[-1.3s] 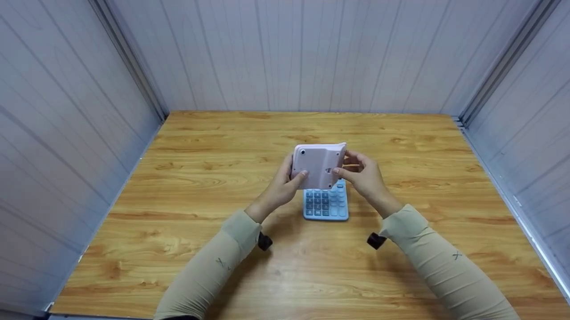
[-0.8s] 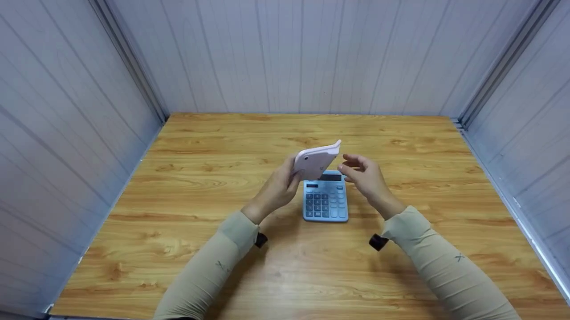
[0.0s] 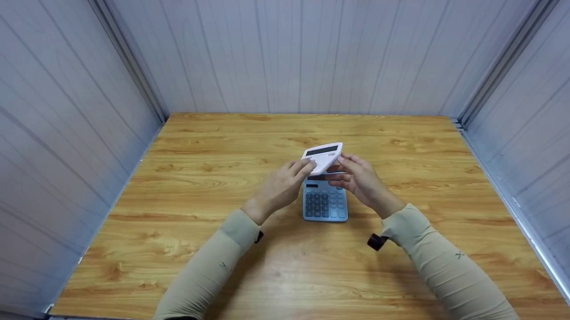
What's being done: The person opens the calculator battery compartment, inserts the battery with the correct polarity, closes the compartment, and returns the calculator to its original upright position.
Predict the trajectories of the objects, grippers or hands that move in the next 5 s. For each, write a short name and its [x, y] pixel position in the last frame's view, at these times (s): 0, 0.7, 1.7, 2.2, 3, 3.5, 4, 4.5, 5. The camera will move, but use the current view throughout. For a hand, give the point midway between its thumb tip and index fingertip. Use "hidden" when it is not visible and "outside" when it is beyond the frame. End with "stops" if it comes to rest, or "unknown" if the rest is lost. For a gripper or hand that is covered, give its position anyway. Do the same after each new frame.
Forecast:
pink calculator: [319, 160] [319, 165] [321, 171] [314, 175] [301, 178] [293, 179] [285, 181] [276, 185] [271, 190]
left hand: [306, 169] [313, 178] [308, 171] [292, 157] [279, 163] [272, 165] [263, 168] [254, 171] [250, 178]
right hand: [333, 155] [332, 162] [337, 167] [332, 170] [318, 171] [310, 174] [302, 177] [294, 180] [290, 184]

